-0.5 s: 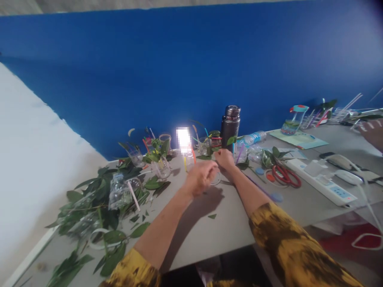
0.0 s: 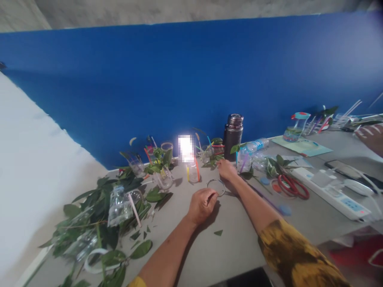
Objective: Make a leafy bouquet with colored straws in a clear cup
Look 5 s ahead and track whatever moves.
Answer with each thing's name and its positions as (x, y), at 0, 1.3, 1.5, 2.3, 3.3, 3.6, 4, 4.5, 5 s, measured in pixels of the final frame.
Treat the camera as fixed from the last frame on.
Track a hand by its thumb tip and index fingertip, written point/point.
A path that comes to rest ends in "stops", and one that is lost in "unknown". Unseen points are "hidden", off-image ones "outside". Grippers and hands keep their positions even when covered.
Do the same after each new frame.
left hand: (216, 194)/(218, 199) (210, 188)/(213, 193) (211, 188)/(213, 193) (210, 188)/(213, 194) (211, 189)/(213, 193) (211, 189)/(214, 193) (211, 189)/(214, 194) (211, 189)/(213, 194) (208, 185)/(210, 195)
right hand: (219, 166)/(215, 167) (194, 154)/(192, 156) (194, 155)/(193, 157) (194, 154)/(193, 156) (194, 155)/(194, 158) (195, 158)/(194, 160) (196, 159)/(194, 160) (198, 157)/(197, 161) (214, 172)/(215, 177)

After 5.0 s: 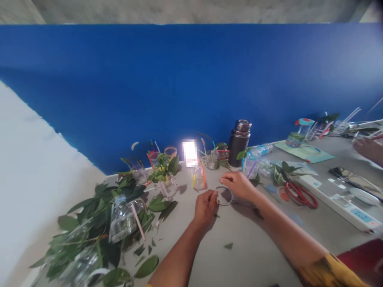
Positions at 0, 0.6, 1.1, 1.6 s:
left hand: (216, 192)/(218, 203) (214, 193)/(219, 201) (217, 234)/(220, 235) (163, 213)/(163, 214)
right hand: (221, 179)/(221, 184) (239, 201)/(241, 206) (261, 207)/(256, 206) (264, 213)/(258, 211)

